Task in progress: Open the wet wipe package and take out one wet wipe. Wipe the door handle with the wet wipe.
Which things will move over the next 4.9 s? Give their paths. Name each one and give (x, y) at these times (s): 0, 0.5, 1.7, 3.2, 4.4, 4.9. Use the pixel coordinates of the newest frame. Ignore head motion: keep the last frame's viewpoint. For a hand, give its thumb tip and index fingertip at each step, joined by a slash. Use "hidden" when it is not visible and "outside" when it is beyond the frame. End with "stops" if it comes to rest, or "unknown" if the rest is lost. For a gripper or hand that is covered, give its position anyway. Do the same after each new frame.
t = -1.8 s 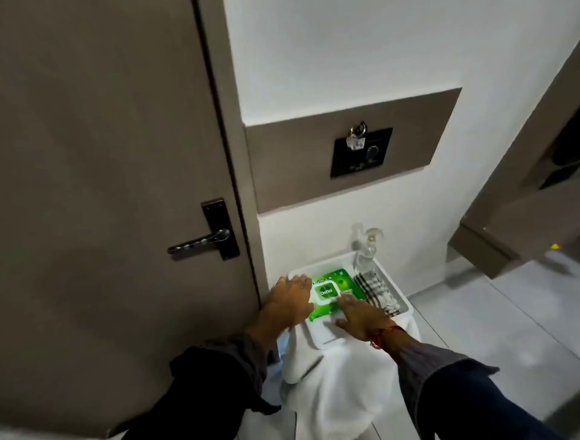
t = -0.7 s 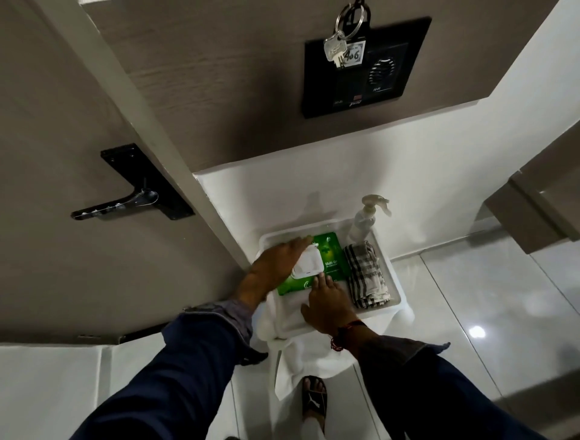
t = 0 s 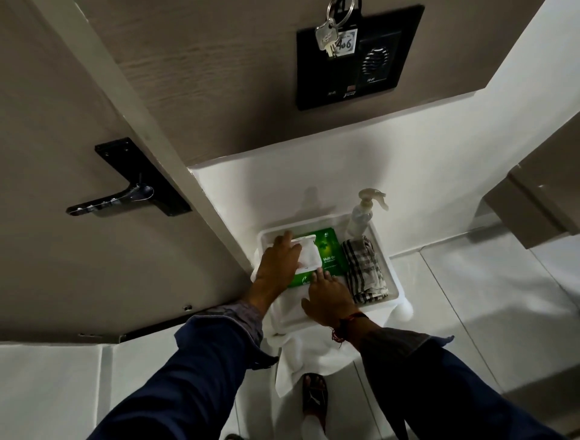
green Dettol wet wipe package: (312, 258) (312, 256) (305, 254) (289, 269) stops
white wet wipe: (306, 258) (312, 261) (300, 287) (174, 270) (91, 202) (80, 202)
left hand: (300, 261)/(297, 251) (304, 265)/(301, 260) (284, 294)/(298, 272) (171, 262)/(178, 252) (129, 188)/(77, 203) (103, 192)/(67, 207)
right hand: (305, 295)/(316, 269) (309, 295)/(315, 274) (319, 270)/(313, 259) (178, 266)/(184, 265) (178, 149)/(139, 93) (175, 150)/(138, 93)

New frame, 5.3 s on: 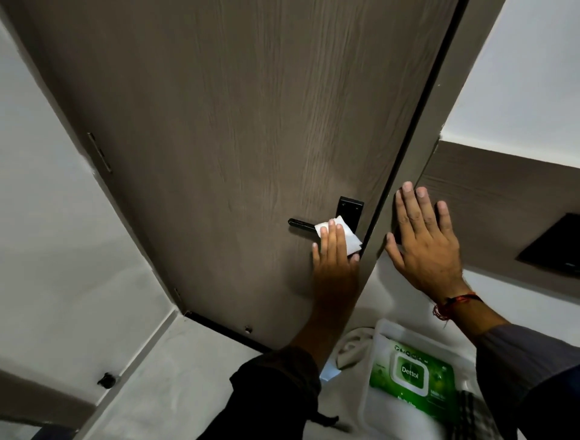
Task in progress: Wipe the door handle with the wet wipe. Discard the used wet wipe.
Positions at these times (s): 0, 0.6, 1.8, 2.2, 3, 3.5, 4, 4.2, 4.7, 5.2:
white wet wipe: (340, 235) (343, 238) (341, 238) (333, 234) (339, 238) (312, 227) (303, 223) (317, 225) (339, 237) (378, 332)
left hand: (355, 255)/(337, 229) (352, 266)/(342, 238) (346, 264)/(336, 237) (355, 257)/(327, 237) (354, 269)/(333, 241) (326, 252)/(306, 231) (311, 249)/(294, 227) (322, 247)/(308, 222) (334, 257)/(333, 228) (367, 316)/(363, 309)
right hand: (392, 229)/(406, 189) (392, 229)/(404, 190) (393, 230)/(405, 191) (393, 230)/(404, 193) (392, 230)/(404, 193) (390, 230)/(403, 192) (391, 231)/(403, 191) (390, 233)/(404, 191) (344, 247)/(338, 250) (389, 340)/(383, 334)

